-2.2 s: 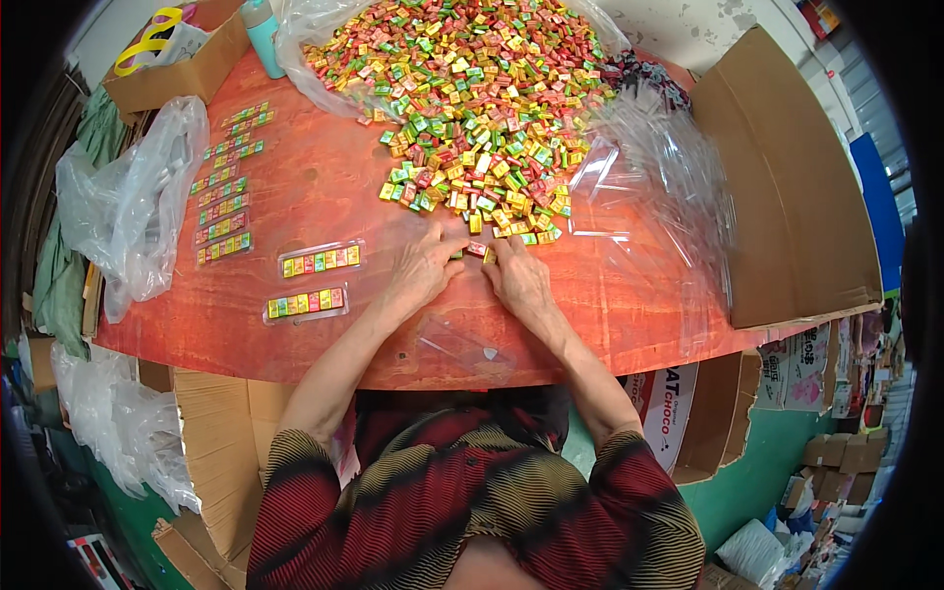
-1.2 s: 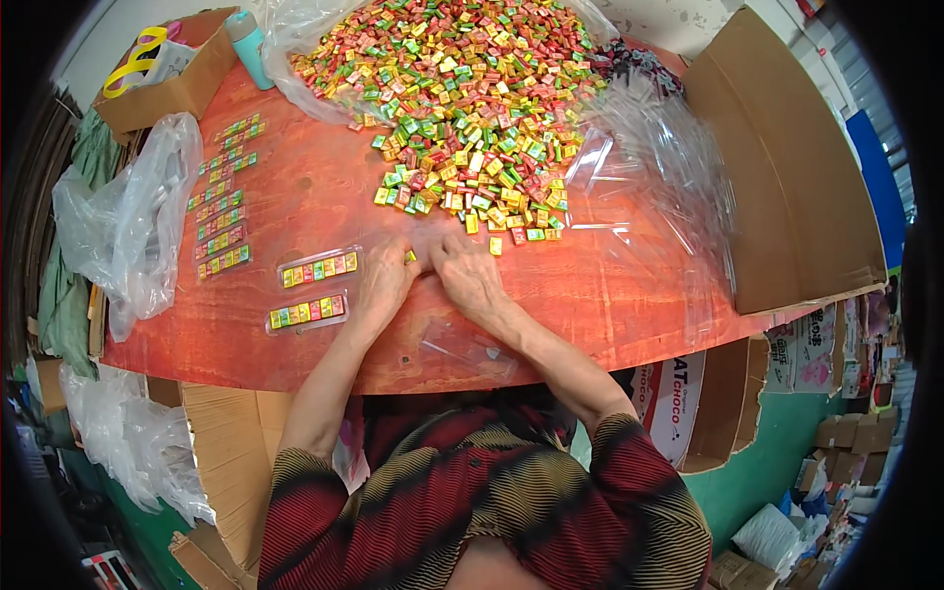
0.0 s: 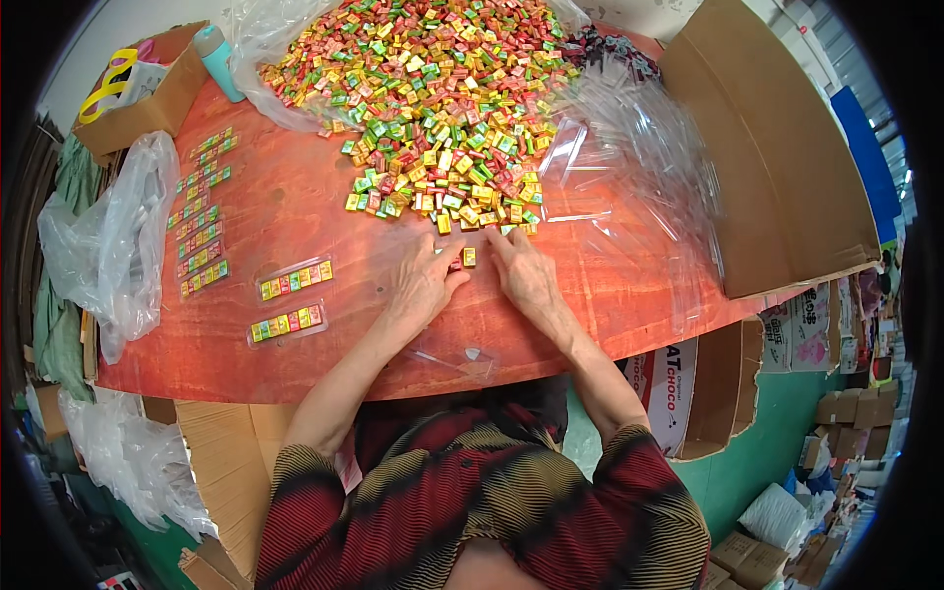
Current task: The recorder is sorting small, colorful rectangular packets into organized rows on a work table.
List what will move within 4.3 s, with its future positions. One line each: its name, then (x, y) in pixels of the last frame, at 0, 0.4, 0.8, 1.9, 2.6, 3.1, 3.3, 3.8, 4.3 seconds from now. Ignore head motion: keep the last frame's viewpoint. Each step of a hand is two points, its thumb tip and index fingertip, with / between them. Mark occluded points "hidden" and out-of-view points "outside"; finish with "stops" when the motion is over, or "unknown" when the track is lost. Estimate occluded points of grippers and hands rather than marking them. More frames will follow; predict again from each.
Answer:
green packet: hidden hidden hidden (446, 258) (437, 288) (429, 310) stops
yellow packet: (469, 257) (473, 259) (472, 259) (469, 254) (470, 271) (471, 283) (471, 288) (476, 287) (478, 279)
red packet: hidden (487, 255) (487, 255) (482, 255) (462, 327) (456, 322) (476, 292) (457, 315) (449, 312)
green packet: hidden (513, 230) (506, 255) (495, 255) (474, 331) (463, 329) (482, 298) (471, 318) (468, 313)
left hand: (463, 278)/(461, 250) (472, 276)/(470, 255) (470, 274)/(467, 253) (453, 277)/(456, 242) (446, 336)/(445, 313) (447, 330)/(447, 307) (445, 314)/(439, 290) (446, 319)/(442, 273) (434, 324)/(430, 289)
right hand: (502, 258)/(492, 239) (514, 257)/(506, 236) (517, 265)/(516, 255) (497, 271)/(493, 241) (474, 338)/(476, 313) (468, 336)/(471, 311) (483, 307)/(485, 282) (478, 332)/(479, 293) (486, 285)/(484, 271)

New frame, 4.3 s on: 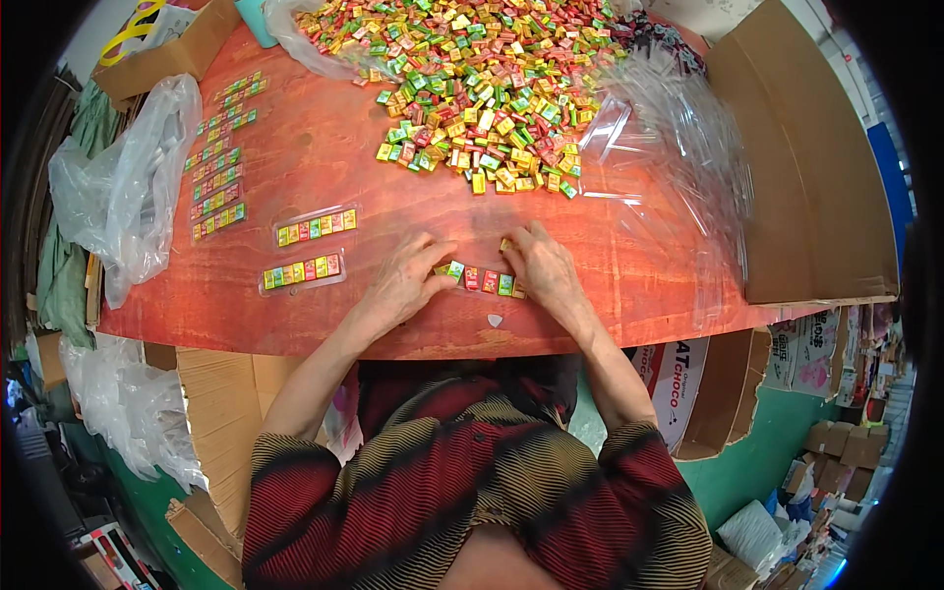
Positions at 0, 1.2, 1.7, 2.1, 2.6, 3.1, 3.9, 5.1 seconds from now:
left hand: (455, 286)/(455, 250) (452, 291)/(443, 269) (440, 277)/(436, 264) (433, 268)/(430, 262) (422, 267)/(425, 253) (436, 279)/(431, 262) (430, 273)/(429, 264) (418, 266)/(424, 266)
right hand: (512, 252)/(511, 238) (485, 274)/(487, 254) (492, 255)/(496, 238) (458, 271)/(457, 255) (442, 277)/(444, 269) (504, 263)/(507, 248) (490, 257)/(491, 240) (430, 295)/(421, 265)

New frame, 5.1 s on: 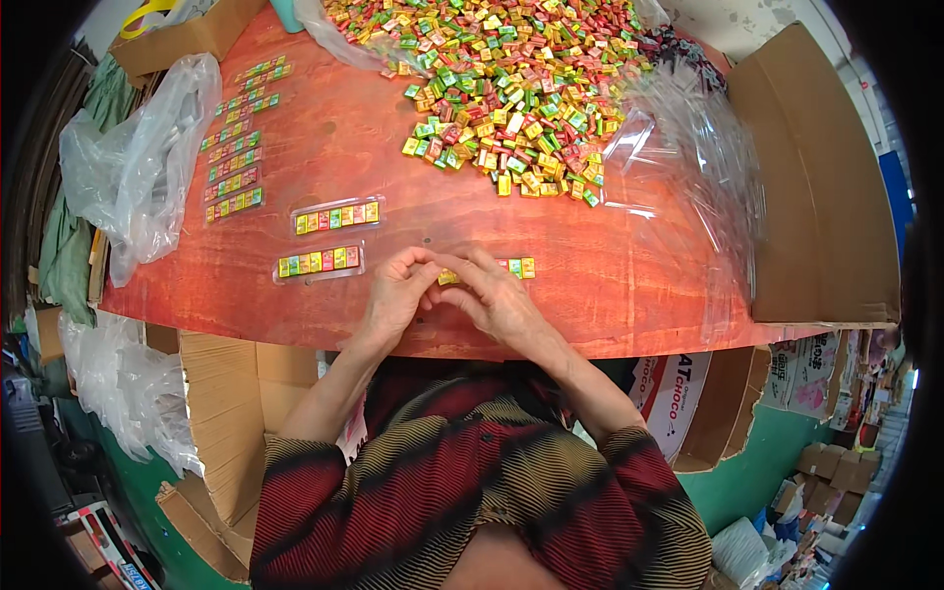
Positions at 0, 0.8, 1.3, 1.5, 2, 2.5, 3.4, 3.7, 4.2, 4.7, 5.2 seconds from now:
clear tray of colorful packets: (319, 261) (319, 261) (319, 261) (319, 261) (319, 261) (319, 261) (319, 261) (319, 261) (300, 245) stops
clear plastic tray: (487, 271) (487, 273) (490, 269) (484, 268) (484, 272) (483, 272) (472, 287) (403, 298) (323, 266) (313, 272) (325, 269)
clear plastic tray: hidden hidden hidden hidden hidden hidden hidden hidden hidden (547, 290) (489, 285)
green packet: (469, 272) (469, 272) (469, 272) (469, 272) (469, 272) (467, 273) (444, 283) hidden hidden hidden hidden
yellow packet: hidden (471, 258) (450, 265) (476, 250) (484, 274) (495, 272) (471, 288) hidden hidden hidden hidden
green packet: (515, 267) hidden hidden hidden hidden hidden (499, 291) hidden hidden hidden hidden
left hand: (438, 264)/(444, 264) (450, 293)/(444, 255) (456, 292)/(450, 253) (455, 291)/(447, 253) (455, 292)/(453, 251) (466, 293)/(472, 257) (442, 302)/(444, 269) (402, 330)/(387, 281) (339, 275)/(320, 231) (514, 320)/(517, 274) (361, 279)/(322, 239)
right hand: (451, 294)/(444, 264) (477, 260)/(475, 250) (469, 259)/(467, 250) (491, 251)/(491, 242) (497, 259)/(497, 252) (503, 265)/(508, 261) (514, 295)/(517, 278) (438, 299)/(435, 277) (653, 248)/(672, 233) (523, 276)/(522, 259) (521, 266)/(521, 242)

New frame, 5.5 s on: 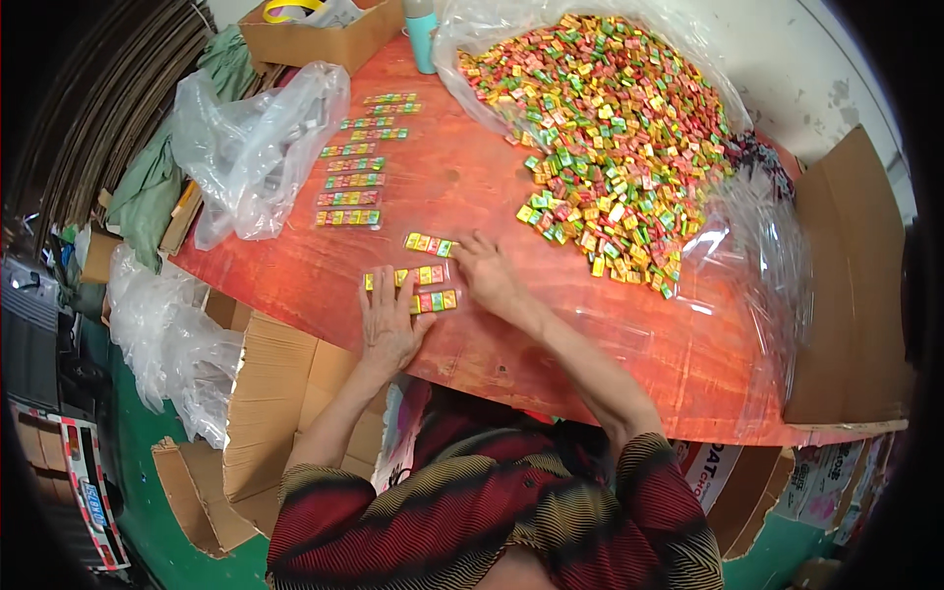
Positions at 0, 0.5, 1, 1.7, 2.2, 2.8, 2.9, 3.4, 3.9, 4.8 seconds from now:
clear tray of colorful packets: (440, 246) (343, 253) (312, 230) stops
clear tray of colorful packets: (406, 277) (344, 277) (324, 247) stops
clear plastic tray: (422, 304) (361, 296) (327, 267) stops
clear plastic tray: (597, 343) (597, 343) (597, 343) (597, 343) (568, 365) (554, 367) stops
row of colorful packets: hidden hidden hidden hidden hidden hidden hidden hidden (559, 271) (573, 288)
left hand: (436, 318)/(411, 275) (379, 305)/(355, 261) (335, 271)/(317, 238) (567, 280)/(568, 249) (553, 397)/(566, 358) (548, 311)/(551, 285) (546, 305)/(549, 276) (529, 268)/(544, 241) (548, 279)/(556, 260) (562, 306)/(564, 278)
right hand: (467, 275)/(457, 246) (375, 277)/(359, 255) (542, 342)/(538, 318) (585, 283)/(585, 261) (585, 300)/(585, 285) (604, 298)/(603, 280) (620, 319)/(623, 303) (559, 278)/(560, 254) (568, 285)/(566, 260) (594, 296)/(589, 270)

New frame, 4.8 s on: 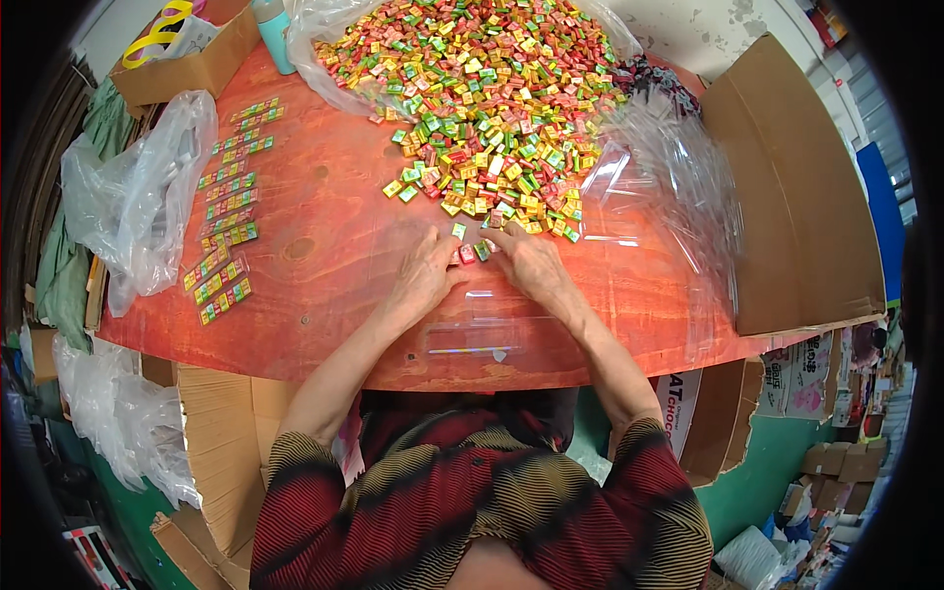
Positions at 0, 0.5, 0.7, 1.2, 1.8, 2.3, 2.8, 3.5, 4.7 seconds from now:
clear plastic tray: (481, 302) (481, 302) (481, 302) (481, 302) (481, 302) (481, 302) (481, 302) (501, 288) (312, 279)
row of colorful packets: (472, 254) (490, 258) (482, 257) (467, 255) (481, 257) (483, 258) (492, 263) (504, 289) (312, 279)
left hand: (465, 275)/(461, 247) (485, 276)/(486, 244) (469, 271)/(469, 241) (454, 269)/(453, 248) (455, 271)/(451, 232) (472, 273)/(472, 244) (487, 278)/(484, 257) (499, 331)/(489, 286) (471, 220)/(467, 189)
right hand: (495, 258)/(484, 232) (507, 275)/(502, 244) (510, 277)/(505, 245) (468, 236)/(470, 230) (511, 255)/(506, 237) (507, 271)/(498, 242) (517, 275)/(507, 254) (519, 341)/(531, 291) (506, 238)/(502, 215)

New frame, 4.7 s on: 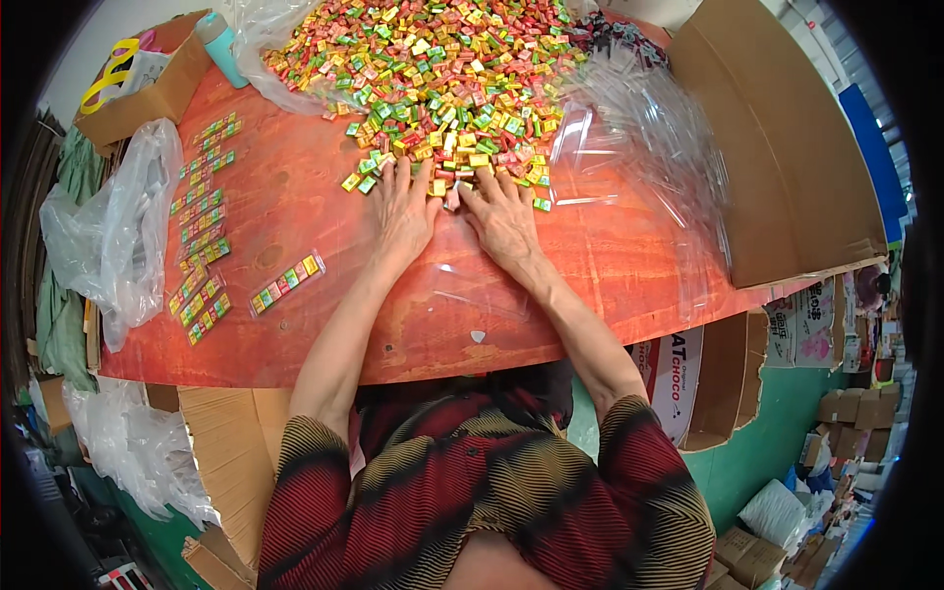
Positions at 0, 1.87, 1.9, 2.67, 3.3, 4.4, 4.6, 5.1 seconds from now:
yellow packet: hidden (416, 260) (417, 260) (434, 256) (434, 256) (445, 263) stops
red packet: hidden hidden hidden hidden (410, 251) hidden hidden (435, 263)
left hand: (437, 202)/(430, 172) (429, 272)/(418, 257) (428, 272)/(417, 256) (417, 276)/(414, 250) (421, 269)/(416, 238) (447, 279)/(441, 252) (453, 280)/(446, 251) (443, 279)/(438, 250)
right hand: (477, 215)/(468, 193) (445, 247)/(450, 244) (442, 247)/(447, 244) (441, 240)/(442, 232) (459, 275)/(461, 250) (467, 278)/(455, 252) (477, 255)/(470, 235) (454, 239)/(453, 230)

